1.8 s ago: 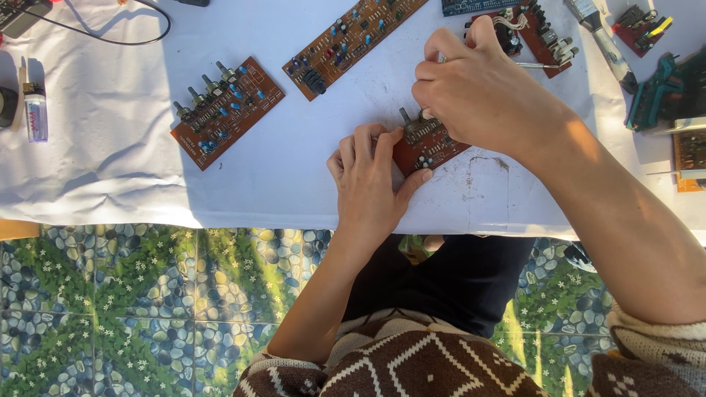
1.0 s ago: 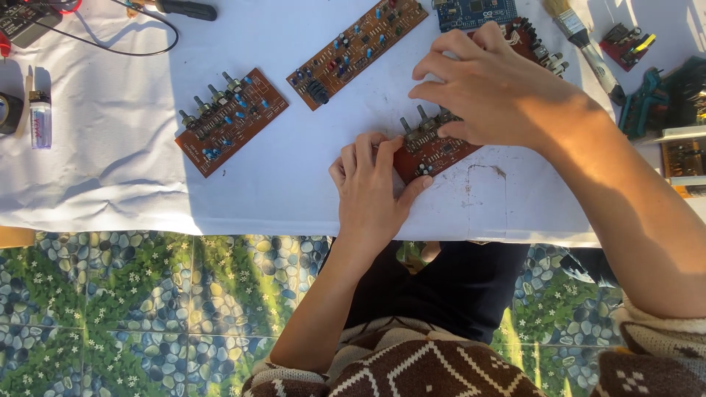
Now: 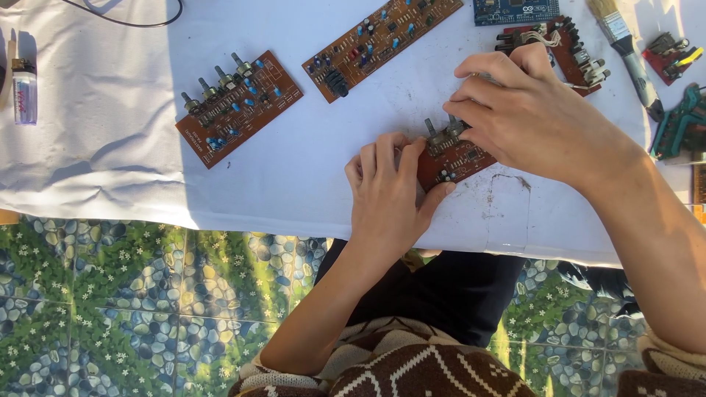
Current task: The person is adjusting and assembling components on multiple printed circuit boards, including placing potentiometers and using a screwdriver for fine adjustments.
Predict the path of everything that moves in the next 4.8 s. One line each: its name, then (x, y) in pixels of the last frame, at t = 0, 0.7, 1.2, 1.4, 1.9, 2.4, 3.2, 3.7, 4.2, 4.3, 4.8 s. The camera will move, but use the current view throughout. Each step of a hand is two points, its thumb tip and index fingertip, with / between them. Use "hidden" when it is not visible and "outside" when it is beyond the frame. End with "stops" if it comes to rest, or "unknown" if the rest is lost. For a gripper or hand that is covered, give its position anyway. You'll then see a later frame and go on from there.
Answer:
dark red circuit board with potentiometers: (466, 153) (465, 152) (464, 153) (464, 153) (464, 152) (464, 152) (463, 152) (468, 148) (498, 142) (504, 141) (502, 147)
clear-handled tester screwdriver: (497, 82) (497, 82) (497, 82) (497, 82) (497, 82) (497, 82) (497, 82) (497, 82) (515, 72) stops
left hand: (453, 180)/(421, 147) (451, 182)/(421, 148) (452, 182)/(421, 149) (452, 182)/(421, 149) (452, 182)/(422, 149) (452, 181)/(422, 147) (452, 180)/(421, 147) (457, 182)/(423, 148) (501, 225)/(451, 185) (511, 226)/(469, 190) (518, 231)/(498, 206)
right hand: (469, 132)/(457, 103) (467, 129)/(464, 107) (472, 125)/(462, 109) (469, 135)/(467, 112) (466, 130)/(473, 116) (477, 130)/(463, 111) (472, 135)/(459, 106) (495, 131)/(467, 100) (546, 162)/(538, 163) (542, 164)/(533, 162) (554, 141)/(550, 125)

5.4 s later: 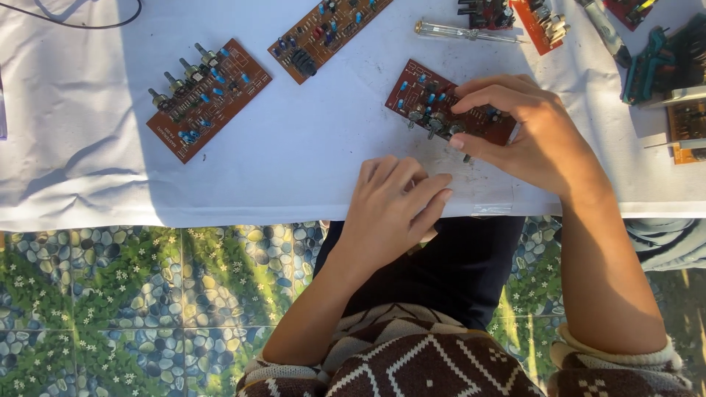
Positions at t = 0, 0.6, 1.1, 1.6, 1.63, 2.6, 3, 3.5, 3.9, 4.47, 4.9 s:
left hand: (445, 191)/(445, 184) (426, 150)/(443, 143) (430, 140)/(445, 143) (415, 135)/(445, 146) (416, 134)/(445, 146) (435, 143)/(439, 158) (435, 163)/(447, 150) (449, 162)/(450, 144) (451, 160)/(451, 142) (425, 142)/(450, 129) (447, 133)/(449, 142)
right hand: (454, 143)/(453, 111) (461, 132)/(458, 124) (460, 133)/(456, 121) (460, 135)/(455, 124) (460, 135)/(455, 124) (465, 129)/(457, 123) (470, 126)/(457, 120) (468, 121)/(462, 121) (468, 123)/(460, 124) (480, 118)/(460, 117) (479, 120)/(463, 116)

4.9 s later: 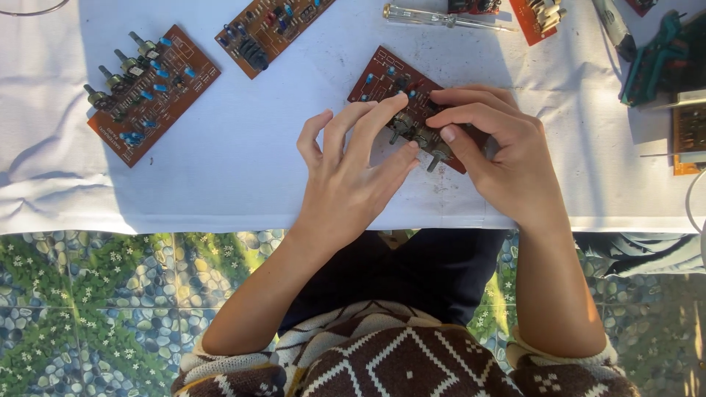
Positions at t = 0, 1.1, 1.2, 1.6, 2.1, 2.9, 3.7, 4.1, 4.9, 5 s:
left hand: (411, 141)/(409, 154) (418, 139)/(416, 152) (413, 146)/(414, 154) (421, 133)/(419, 149) (400, 123)/(417, 147) (411, 126)/(418, 125) (403, 117)/(419, 120) (408, 114)/(418, 120) (403, 113)/(413, 124) (400, 110)/(412, 124)
right hand: (446, 127)/(429, 123) (468, 123)/(439, 112) (468, 122)/(438, 113) (471, 122)/(439, 114) (476, 122)/(439, 117) (431, 167)/(439, 104) (437, 165)/(437, 105) stops

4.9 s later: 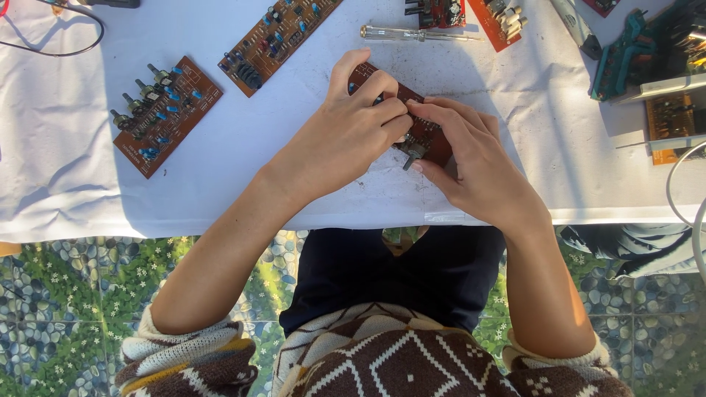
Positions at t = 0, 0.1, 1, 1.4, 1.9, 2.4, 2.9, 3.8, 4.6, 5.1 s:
dark red circuit board with potentiometers: (403, 116) (403, 116) (406, 116) (395, 115) (388, 110) (387, 106) (385, 108) (384, 105) (388, 112) (396, 115)
small metal potentiometer with shaft: (402, 138) (402, 138) (403, 123) (319, 144) (304, 157) (306, 156) (306, 156) (305, 153) (297, 145) (299, 150)
left hand: (382, 116)/(392, 126) (379, 114)/(391, 126) (402, 113)/(405, 117) (307, 147)/(323, 133) (296, 163)/(307, 151) (296, 164)/(307, 151) (297, 162)/(307, 150) (295, 159)/(306, 148) (289, 147)/(296, 139) (383, 128)/(388, 144)
right hand: (416, 164)/(411, 109) (417, 164)/(411, 110) (415, 163)/(413, 113) (406, 167)/(410, 124) (394, 147)/(403, 134) (396, 141)/(401, 132) (396, 142)/(401, 134) (399, 141)/(399, 141) (388, 171)/(418, 109) (399, 166)/(408, 135)

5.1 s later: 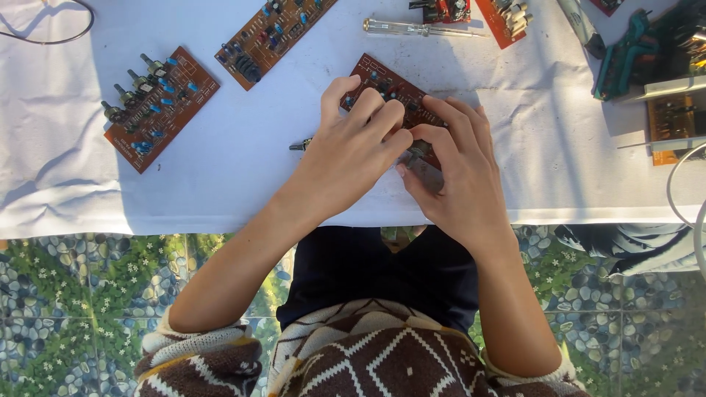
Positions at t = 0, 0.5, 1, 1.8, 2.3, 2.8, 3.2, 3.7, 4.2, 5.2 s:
left hand: (384, 125)/(389, 141) (389, 114)/(398, 132) (402, 113)/(396, 135) (399, 122)/(404, 128) (407, 126)/(404, 130) (407, 127)/(397, 131) (381, 119)/(399, 139) (382, 152)/(383, 161) (359, 149)/(369, 151) (371, 136)/(373, 144)
right hand: (400, 163)/(410, 132) (410, 164)/(414, 131) (419, 163)/(418, 132) (425, 157)/(422, 131) (423, 159)/(420, 129) (423, 160)/(419, 129) (417, 161)/(419, 135) (422, 160)/(410, 136) (400, 172)/(401, 135) (398, 177)/(408, 129)

